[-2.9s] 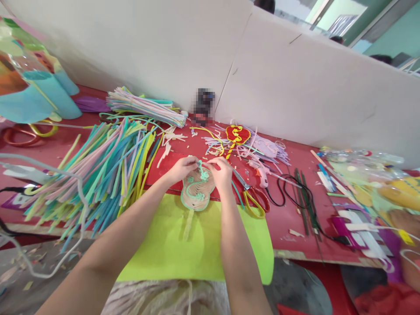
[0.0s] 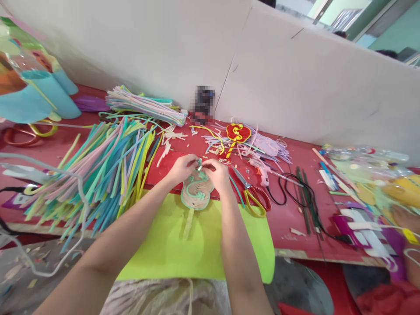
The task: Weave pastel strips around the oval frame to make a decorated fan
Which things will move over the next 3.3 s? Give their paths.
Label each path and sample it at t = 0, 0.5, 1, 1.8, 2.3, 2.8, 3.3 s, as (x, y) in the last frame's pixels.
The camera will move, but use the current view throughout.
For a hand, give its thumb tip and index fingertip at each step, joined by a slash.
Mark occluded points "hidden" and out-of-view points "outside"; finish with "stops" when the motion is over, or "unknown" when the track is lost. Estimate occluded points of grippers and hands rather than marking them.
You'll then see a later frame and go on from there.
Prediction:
small mint-green pipe cleaner twist: (199, 164) (199, 162) (201, 160) (189, 157) stops
left hand: (197, 163)/(198, 166) (196, 163)/(197, 166) (197, 162)/(199, 165) (203, 173)/(204, 175) (202, 166)/(204, 169) stops
right hand: (202, 168)/(201, 165) (202, 167)/(200, 166) (204, 162)/(204, 164) (206, 169)/(205, 169) (209, 160)/(213, 162) stops

